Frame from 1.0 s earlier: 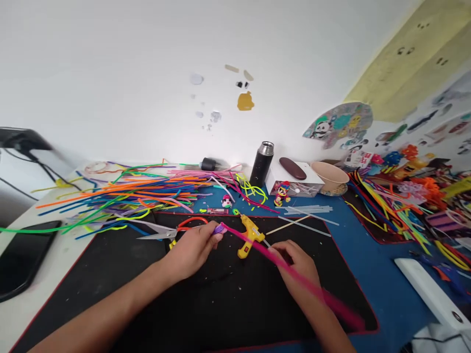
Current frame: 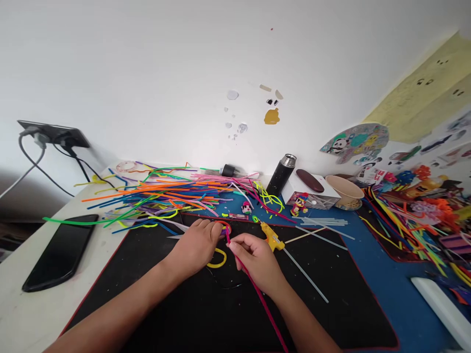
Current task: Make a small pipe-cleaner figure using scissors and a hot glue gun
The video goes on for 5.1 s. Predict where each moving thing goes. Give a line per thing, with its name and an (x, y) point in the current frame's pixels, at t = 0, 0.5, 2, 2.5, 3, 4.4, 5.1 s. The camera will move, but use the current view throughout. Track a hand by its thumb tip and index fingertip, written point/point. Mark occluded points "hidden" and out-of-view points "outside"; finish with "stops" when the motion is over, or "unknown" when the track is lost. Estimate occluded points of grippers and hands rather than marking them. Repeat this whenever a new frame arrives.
long magenta pipe cleaner: (256, 288) (226, 285) (246, 274) (249, 271) (249, 270) (240, 277) (242, 283)
small purple and yellow pipe-cleaner figure: (223, 231) (220, 228) (215, 222) (215, 228) (217, 240) (216, 240) (212, 237)
left hand: (221, 235)/(219, 238) (214, 231)/(216, 235) (217, 225)/(214, 235) (219, 231)/(219, 241) (219, 242)/(208, 257) (221, 246)/(221, 238) (212, 243)/(211, 250)
right hand: (230, 241)/(228, 247) (228, 237)/(228, 248) (222, 223)/(216, 237) (222, 225)/(218, 240) (219, 239)/(222, 239) (219, 230)/(218, 238) (215, 235)/(211, 238)

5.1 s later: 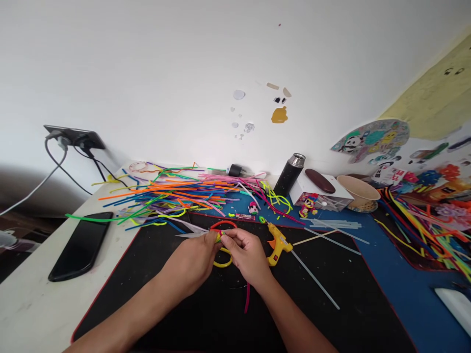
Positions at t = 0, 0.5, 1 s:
right hand: (221, 235)/(218, 238) (223, 238)/(222, 249) (220, 239)/(219, 250)

